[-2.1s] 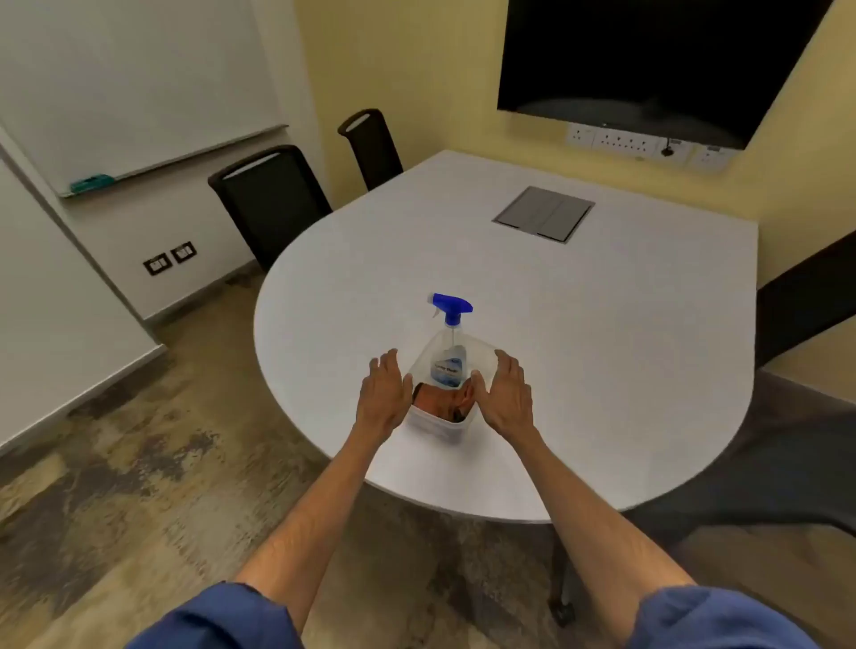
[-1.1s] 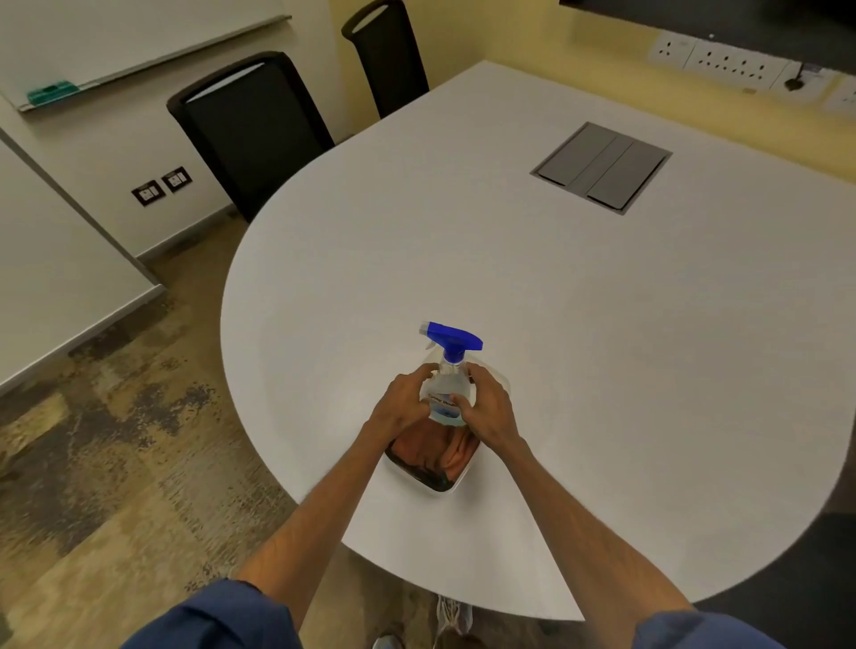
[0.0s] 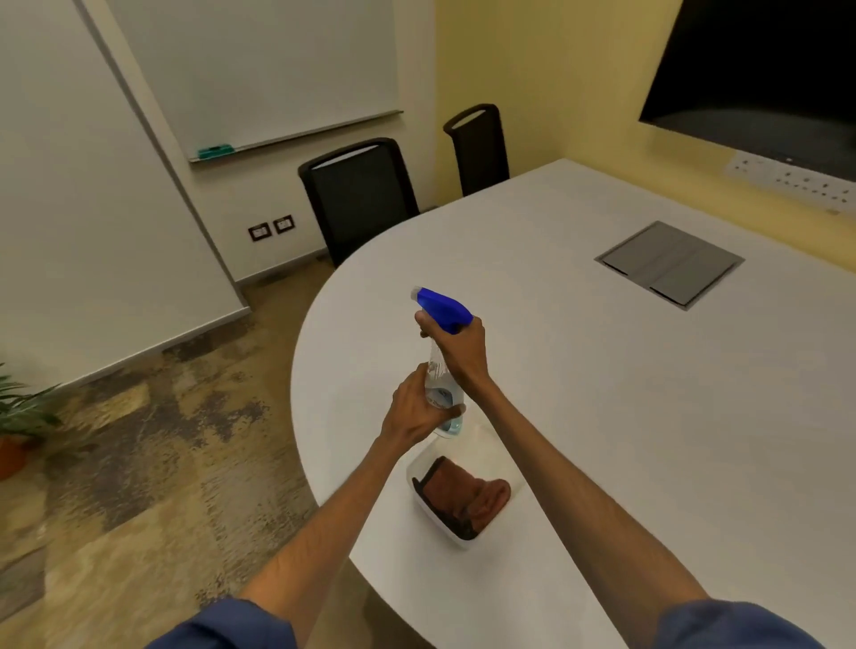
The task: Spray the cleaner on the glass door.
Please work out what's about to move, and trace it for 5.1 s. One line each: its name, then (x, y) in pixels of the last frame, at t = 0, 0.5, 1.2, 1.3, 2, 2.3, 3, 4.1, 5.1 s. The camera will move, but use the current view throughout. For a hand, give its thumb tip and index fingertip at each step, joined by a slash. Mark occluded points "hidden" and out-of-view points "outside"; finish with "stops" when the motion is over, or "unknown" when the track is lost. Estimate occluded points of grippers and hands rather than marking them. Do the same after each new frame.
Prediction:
spray bottle with blue nozzle: (443, 371) (310, 404) outside outside hidden hidden hidden hidden hidden
left hand: (464, 401)/(434, 370) (347, 430)/(311, 401) outside outside unknown
right hand: (422, 318)/(430, 317) (267, 344)/(273, 351) outside outside unknown

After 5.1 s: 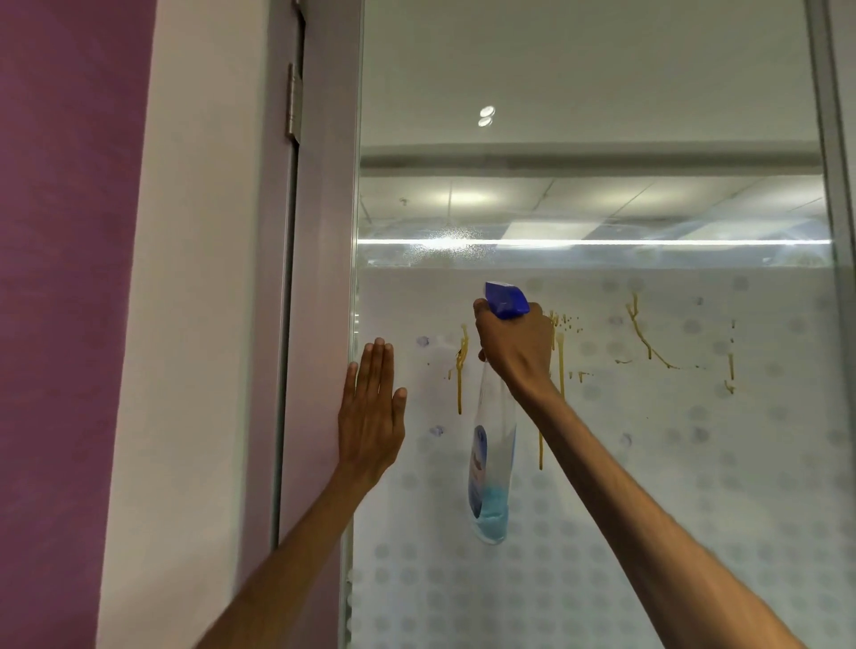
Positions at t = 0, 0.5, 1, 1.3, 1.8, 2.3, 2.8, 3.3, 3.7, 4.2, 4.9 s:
spray bottle with blue nozzle: (495, 418) (544, 447) (628, 461) (666, 426) (678, 421) (752, 460) (811, 452) (777, 443) (797, 440) (851, 530) outside
left hand: (399, 388)/(385, 348) (405, 396)/(387, 358) (520, 456)/(502, 411) (531, 458)/(507, 417) (543, 460)/(507, 415) (648, 495)/(614, 440) (706, 463)/(672, 418) (699, 446)/(665, 404) (700, 446)/(665, 404) (774, 504)/(732, 462) outside
right hand: (486, 304)/(488, 323) (535, 325)/(535, 338) (603, 336)/(610, 347) (643, 306)/(646, 319) (666, 316)/(679, 322) (722, 338)/(724, 346) (770, 331)/(779, 348) (756, 327)/(752, 334) (792, 332)/(789, 340) (802, 399)/(807, 407) outside

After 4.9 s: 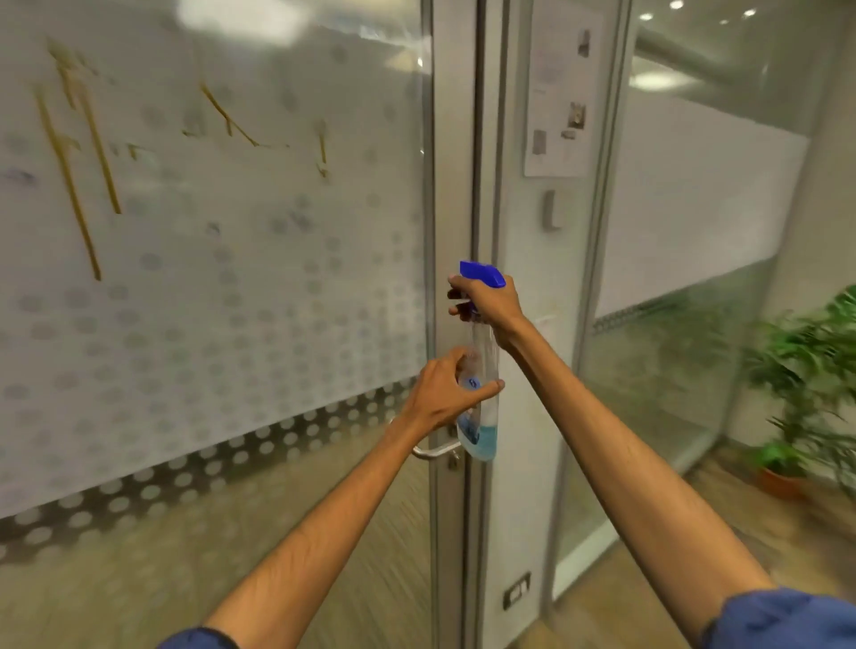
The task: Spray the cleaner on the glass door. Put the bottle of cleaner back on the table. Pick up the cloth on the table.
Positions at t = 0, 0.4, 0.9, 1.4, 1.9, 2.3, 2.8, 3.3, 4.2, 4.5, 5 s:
spray bottle with blue nozzle: (480, 368) (581, 429) (815, 550) outside hidden hidden hidden hidden hidden hidden hidden
left hand: (502, 380)/(476, 358) (609, 448)/(571, 417) outside/(793, 531) outside unknown
right hand: (453, 280)/(456, 284) (560, 377)/(580, 374) (804, 491)/outside outside unknown

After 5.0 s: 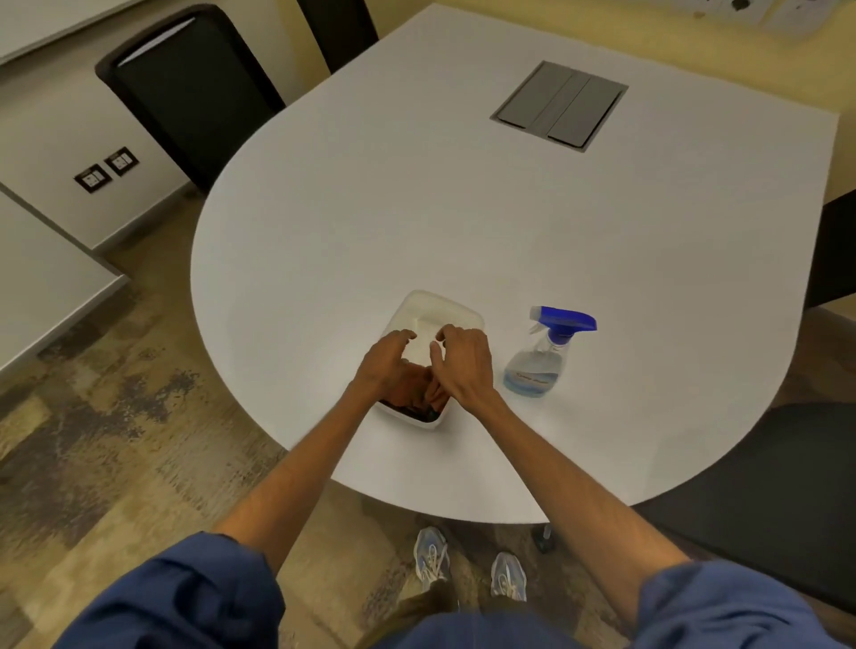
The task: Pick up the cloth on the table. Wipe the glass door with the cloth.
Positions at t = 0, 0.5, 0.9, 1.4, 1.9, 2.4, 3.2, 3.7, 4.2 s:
orange cloth with black trim: (413, 389) (418, 392) (427, 352) (390, 344) (281, 499) outside hidden hidden hidden
left hand: (409, 358)/(411, 334) (400, 385)/(398, 366) (398, 348)/(404, 339) (341, 322)/(347, 343) (204, 476)/(196, 488) outside unknown
right hand: (436, 340)/(441, 338) (441, 372)/(448, 357) (440, 323)/(439, 312) (423, 301)/(417, 293) (302, 440)/(287, 444) outside unknown

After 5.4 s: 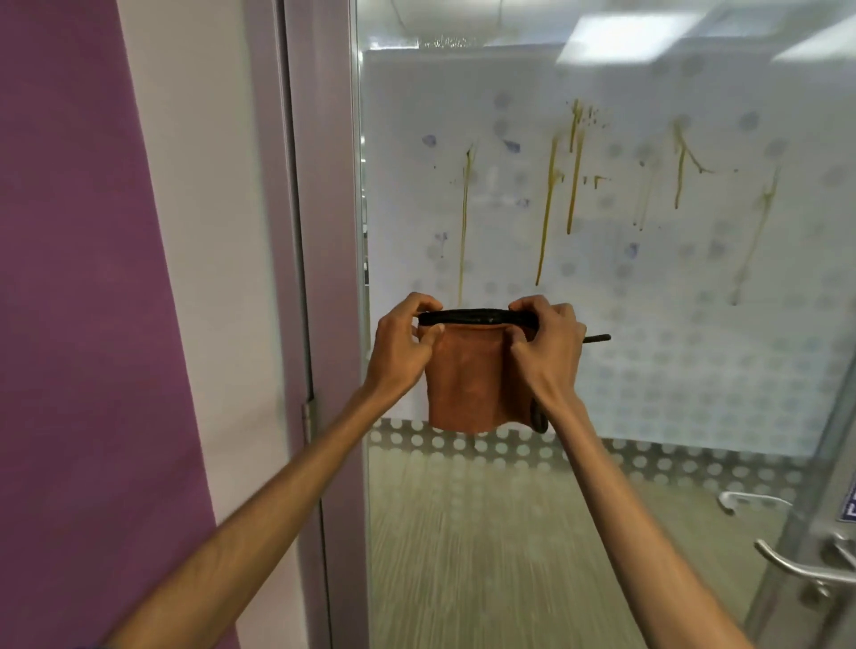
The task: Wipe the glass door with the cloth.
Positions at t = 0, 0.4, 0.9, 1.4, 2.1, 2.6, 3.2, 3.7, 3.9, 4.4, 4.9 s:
orange cloth with black trim: (479, 372) (474, 353) (477, 353) (486, 347) (481, 344) (535, 365) (634, 353) (675, 335) (645, 378) (700, 388) (754, 351)
left hand: (440, 326)/(440, 310) (431, 300)/(426, 291) (394, 299)/(395, 275) (369, 325)/(371, 284) (393, 321)/(386, 288) (435, 332)/(420, 297) (501, 342)/(494, 308) (538, 325)/(527, 288) (553, 333)/(543, 296) (575, 339)/(572, 303) (575, 341)/(571, 304)
right hand: (515, 328)/(511, 308) (495, 335)/(483, 324) (437, 346)/(466, 309) (466, 338)/(471, 307) (458, 340)/(456, 308) (513, 364)/(507, 334) (605, 345)/(606, 317) (651, 330)/(656, 292) (617, 382)/(616, 347) (670, 387)/(671, 352) (719, 346)/(719, 311)

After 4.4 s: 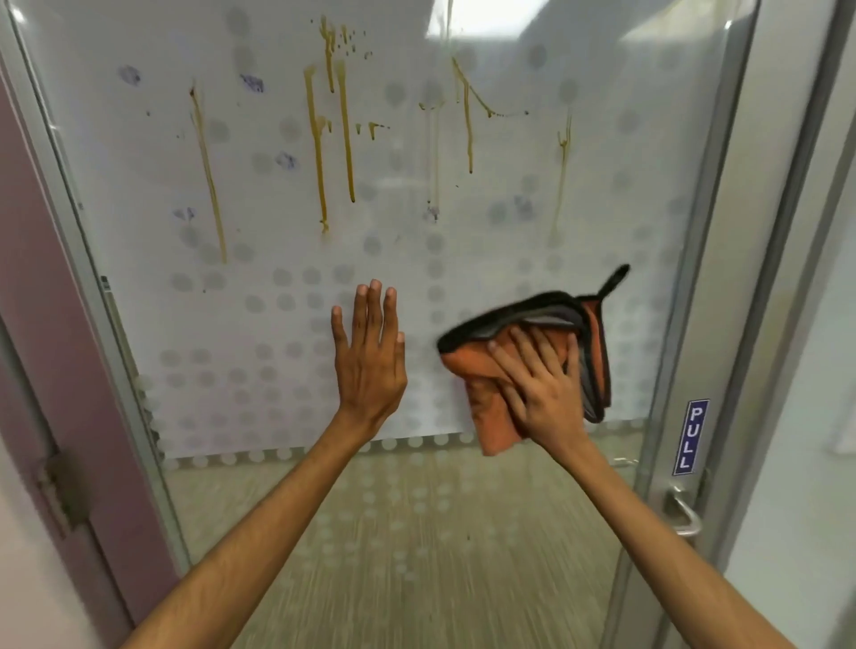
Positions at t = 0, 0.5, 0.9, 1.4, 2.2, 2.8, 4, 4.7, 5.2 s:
orange cloth with black trim: (530, 367) (575, 320) (545, 293) (473, 252) (348, 259) (282, 212) (237, 110) (262, 264) (337, 117)
left hand: (391, 330)/(378, 287) (393, 331)/(379, 288) (362, 329)/(339, 285) (290, 321)/(255, 274) (246, 318)/(142, 254) (226, 335)/(125, 264) (156, 313)/(128, 263) (148, 320)/(128, 269) (166, 269)/(144, 217)
right hand: (503, 369)/(497, 330) (545, 318)/(539, 279) (516, 295)/(503, 256) (441, 247)/(430, 209) (316, 259)/(293, 216) (236, 201)/(222, 159) (187, 92)/(173, 49) (223, 270)/(204, 242) (300, 100)/(285, 61)

